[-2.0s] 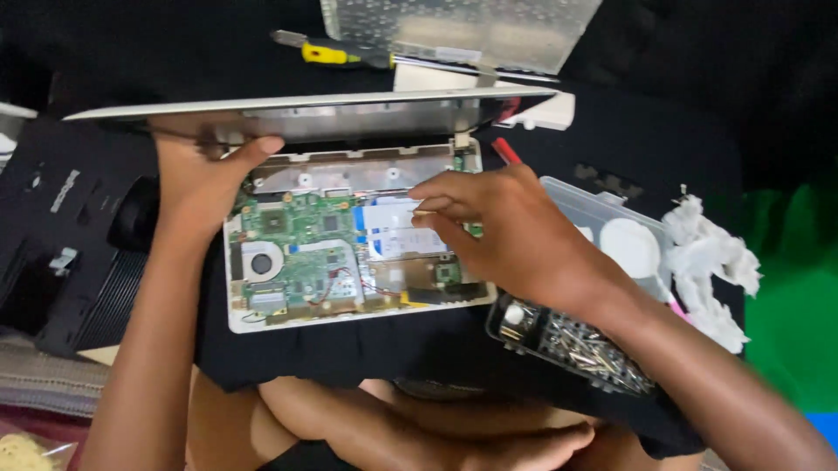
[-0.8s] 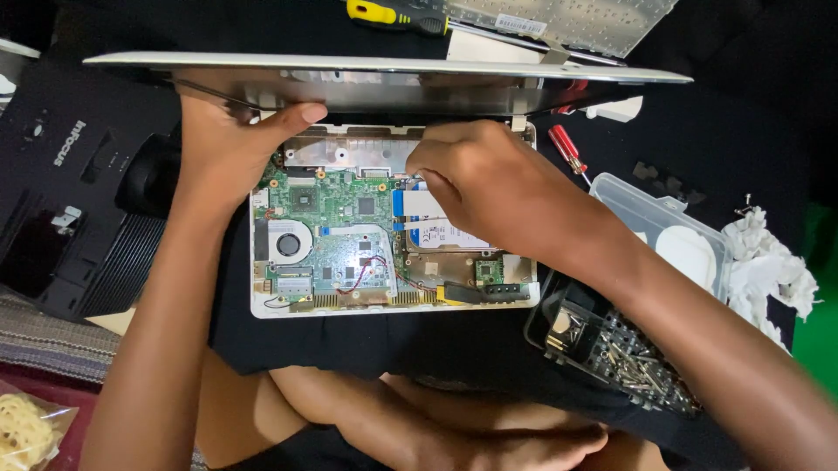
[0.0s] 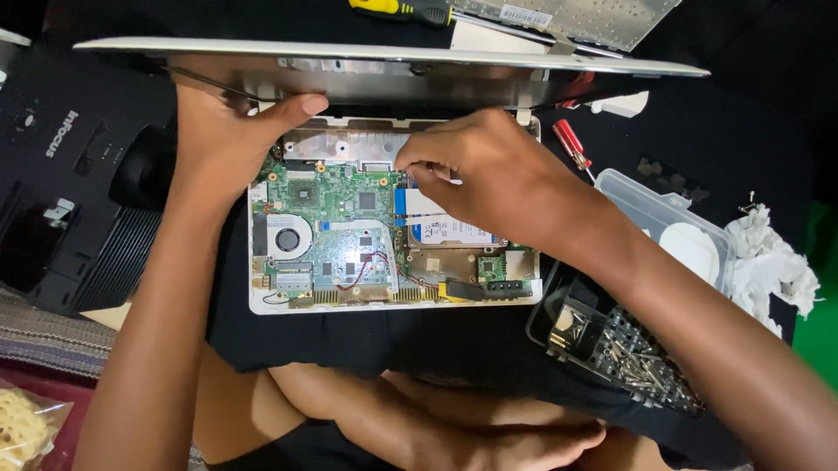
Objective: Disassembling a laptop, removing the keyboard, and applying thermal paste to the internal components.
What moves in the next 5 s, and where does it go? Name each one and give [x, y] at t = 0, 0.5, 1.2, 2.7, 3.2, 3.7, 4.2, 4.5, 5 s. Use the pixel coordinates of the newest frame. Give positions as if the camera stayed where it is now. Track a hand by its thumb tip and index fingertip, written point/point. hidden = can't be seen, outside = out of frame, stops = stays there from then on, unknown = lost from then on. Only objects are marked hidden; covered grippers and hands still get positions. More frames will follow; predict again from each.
small metal screwdriver bit: hidden [417, 164] hidden hidden hidden hidden [519, 237] [521, 238] hidden
left hand: [319, 98]/[267, 51] [320, 98]/[254, 37] [321, 98]/[259, 42] [316, 95]/[242, 24] [313, 94]/[263, 57] [309, 95]/[254, 41] [298, 92]/[245, 49] [298, 91]/[247, 25] [299, 91]/[251, 28]
right hand: [410, 172]/[400, 175] [426, 163]/[414, 164] [409, 175]/[406, 181] [420, 180]/[440, 188] [464, 169]/[442, 190] [452, 166]/[442, 173] [528, 243]/[511, 232] [529, 244]/[514, 234] [524, 248]/[511, 244]

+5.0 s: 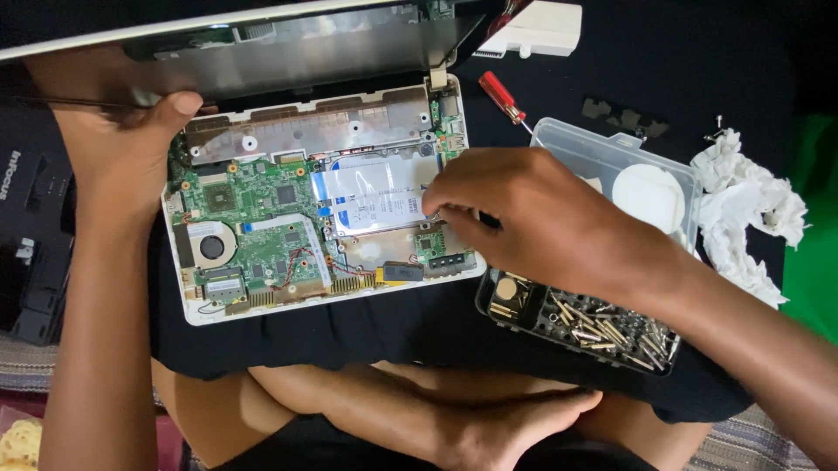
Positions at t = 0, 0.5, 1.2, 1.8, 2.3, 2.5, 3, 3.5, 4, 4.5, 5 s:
clear-lidded screwdriver kit case: [592, 268] [592, 268] [592, 268] [592, 268] [592, 268] [592, 268] [592, 268] [592, 268] [592, 268] [592, 268] [596, 247]
small metal screwdriver bit: hidden hidden [442, 211] [452, 213] [452, 212] [452, 212] [453, 210] [462, 204] [462, 240] [462, 279] [475, 276]
left hand: [192, 90]/[116, 30] [199, 89]/[118, 35] [426, 239]/[429, 217] [440, 227]/[438, 217] [443, 221]/[437, 221] [445, 222]/[442, 219] [438, 218]/[431, 221] [453, 219]/[434, 225] [448, 230]/[447, 218] [475, 281]/[480, 274] [493, 276]/[485, 271]
right hand: [441, 218]/[425, 216] [442, 226]/[430, 230] [444, 226]/[447, 180] [447, 224]/[451, 181] [448, 223]/[449, 176] [447, 223]/[449, 175] [447, 222]/[445, 174] [465, 202]/[453, 161] [754, 223]/[786, 176] [685, 311]/[696, 232] [596, 353]/[649, 248]

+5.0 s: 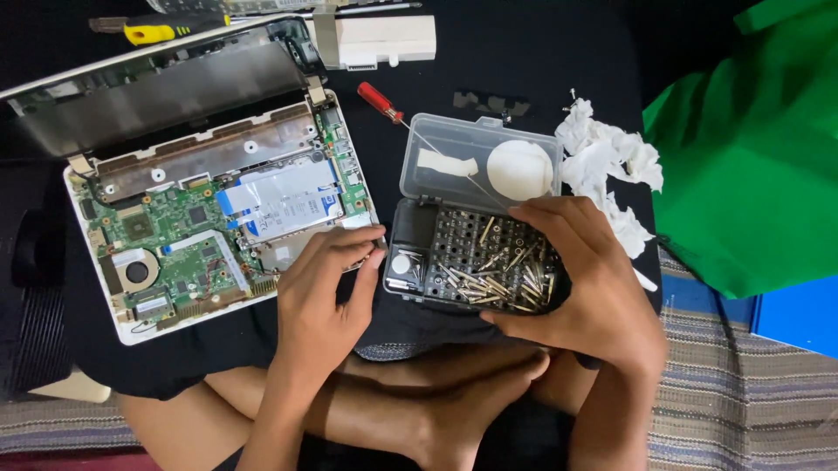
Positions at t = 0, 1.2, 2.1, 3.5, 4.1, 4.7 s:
clear-lidded screwdriver kit case: [477, 220] [470, 263] [452, 240] [460, 243] [456, 259] [458, 270]
small metal screwdriver bit: [363, 259] hidden hidden [372, 278] hidden hidden
left hand: [379, 257]/[372, 254] [346, 273]/[342, 267] [328, 253]/[334, 269] [357, 261]/[384, 277] [406, 212]/[410, 223] [429, 205]/[432, 221]
right hand: [488, 312]/[511, 212] [466, 327]/[489, 298] [472, 296]/[459, 190] [489, 267]/[495, 196] [472, 296]/[461, 318] [490, 329]/[472, 321]

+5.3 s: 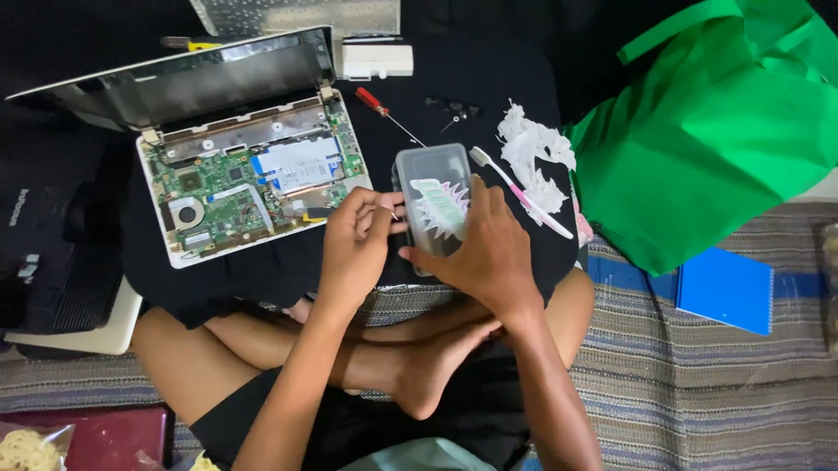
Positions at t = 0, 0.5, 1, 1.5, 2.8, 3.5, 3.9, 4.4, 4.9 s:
clear-lidded screwdriver kit case: [436, 207] [434, 183] [445, 176] [441, 178] [457, 171] stops
gray and black precision screwdriver handle: hidden hidden hidden hidden [434, 161] [446, 163] [428, 162] [489, 29] [453, 59]
small metal screwdriver bit: [393, 213] [394, 182] [396, 152] [398, 124] hidden hidden hidden hidden hidden
left hand: [387, 199]/[398, 206] [348, 166]/[357, 163] [398, 99]/[409, 112] [381, 103]/[393, 122] [379, 192]/[385, 191] [385, 190]/[392, 182] [403, 192]/[412, 184] [400, 121]/[417, 107] [387, 100]/[406, 59]
right hand: [410, 256]/[474, 182] [439, 226]/[437, 172] [432, 211]/[442, 174] [438, 204]/[441, 168] [464, 175]/[468, 165] [466, 172]/[474, 166] [456, 178]/[467, 176] [477, 50]/[468, 40] [457, 59]/[460, 43]

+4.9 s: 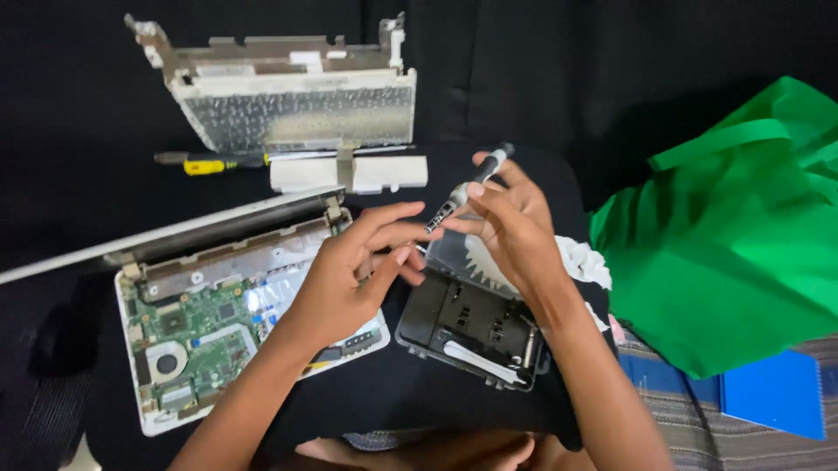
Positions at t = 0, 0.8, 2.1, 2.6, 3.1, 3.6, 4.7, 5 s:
gray and black precision screwdriver handle: [469, 187] [479, 188] [473, 195] [468, 201] [471, 201] [378, 248] [343, 276] [328, 293]
small metal screwdriver bit: hidden hidden [397, 230] [384, 239] [388, 254] [313, 281] [277, 322] [255, 340]
left hand: [399, 251]/[421, 207] [397, 239]/[412, 222] [397, 240]/[402, 223] [399, 238]/[404, 232] [306, 322]/[287, 290] [246, 309]/[254, 291] [199, 370]/[197, 372] [225, 372]/[229, 360]
right hand: [475, 190]/[475, 166] [477, 196]/[505, 161] [460, 207]/[479, 177] [458, 210]/[474, 187] [455, 213]/[460, 193] [363, 258]/[368, 253] [337, 289]/[336, 275] [319, 305]/[320, 284]

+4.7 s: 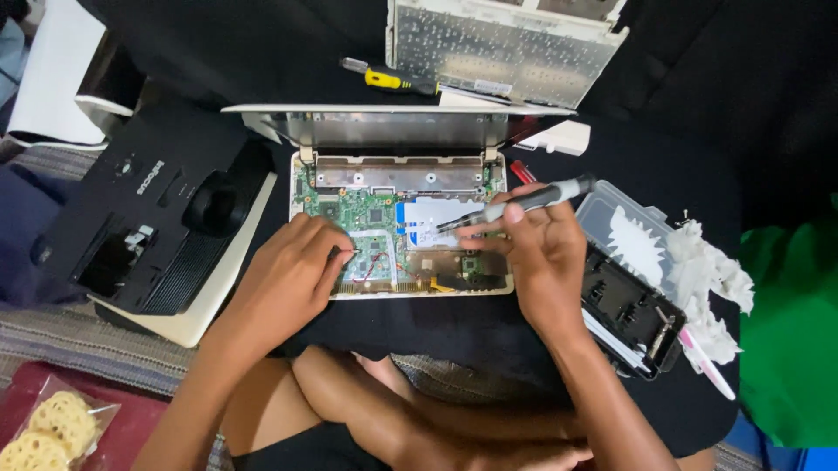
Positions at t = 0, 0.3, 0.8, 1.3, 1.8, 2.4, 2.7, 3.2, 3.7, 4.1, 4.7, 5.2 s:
gray and black precision screwdriver handle: [521, 204] [500, 216] [502, 215] [503, 216] [489, 241] [477, 254] [487, 254] [486, 254] [479, 252] [475, 255] [463, 249] [477, 274]
small metal screwdriver bit: [441, 229] [419, 239] [416, 240] [420, 234] [405, 218] hidden hidden hidden hidden hidden hidden hidden
left hand: [344, 255]/[341, 256] [390, 258]/[390, 250] [405, 251]/[409, 241] [411, 236]/[417, 228] [399, 222]/[417, 206] [438, 214]/[460, 226] [445, 214]/[465, 226] [447, 213]/[471, 225] [450, 218]/[471, 233] [446, 216]/[467, 233] [447, 216]/[468, 235] [449, 217]/[466, 240]
right hand: [512, 214]/[509, 202] [492, 224]/[490, 207] [491, 227]/[487, 210] [507, 223]/[503, 205] [473, 250]/[484, 238] [449, 253]/[462, 237] [459, 243]/[457, 233] [470, 246]/[460, 235] [470, 251]/[459, 251] [462, 257]/[461, 254] [467, 247]/[451, 256] [472, 249]/[445, 258]

